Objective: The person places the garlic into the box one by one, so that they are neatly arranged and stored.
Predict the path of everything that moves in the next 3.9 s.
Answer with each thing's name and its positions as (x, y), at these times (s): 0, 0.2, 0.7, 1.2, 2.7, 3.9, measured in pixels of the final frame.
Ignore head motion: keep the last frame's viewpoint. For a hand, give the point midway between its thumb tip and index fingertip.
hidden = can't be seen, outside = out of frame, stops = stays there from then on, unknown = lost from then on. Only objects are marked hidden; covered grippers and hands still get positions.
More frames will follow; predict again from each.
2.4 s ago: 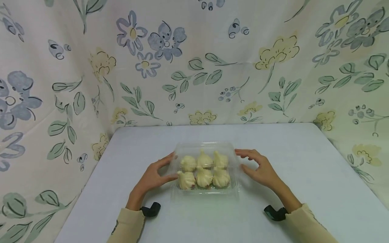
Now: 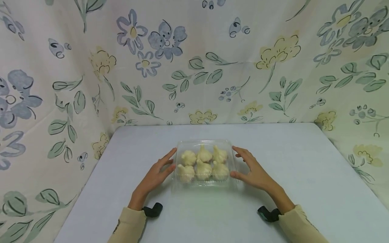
left hand: (174, 158) (174, 157) (174, 156) (173, 156) (173, 176) (175, 176)
right hand: (231, 161) (231, 159) (230, 157) (230, 157) (235, 175) (235, 174)

